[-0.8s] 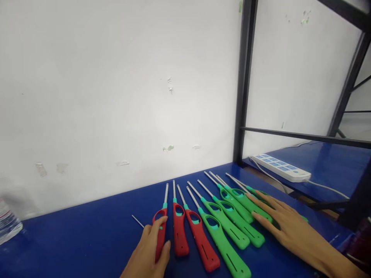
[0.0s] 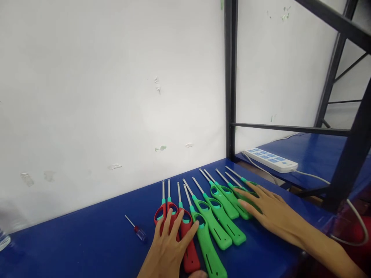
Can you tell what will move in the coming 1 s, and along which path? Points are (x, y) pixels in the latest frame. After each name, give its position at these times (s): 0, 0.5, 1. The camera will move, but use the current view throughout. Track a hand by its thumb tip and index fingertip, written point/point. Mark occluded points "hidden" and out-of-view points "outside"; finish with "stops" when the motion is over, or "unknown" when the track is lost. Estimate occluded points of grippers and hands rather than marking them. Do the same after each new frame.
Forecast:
red utility lighter: (159, 222) (150, 234) (150, 234)
red utility lighter: (173, 219) (171, 219) (157, 223)
red utility lighter: (188, 238) (185, 221) (168, 216)
green utility lighter: (206, 242) (199, 230) (173, 218)
green utility lighter: (212, 222) (209, 222) (198, 213)
left hand: (202, 271)/(198, 222) (217, 263)/(210, 217) (197, 230)/(189, 204)
right hand: (240, 202)/(236, 188) (229, 201)/(226, 185) (228, 186)/(223, 182)

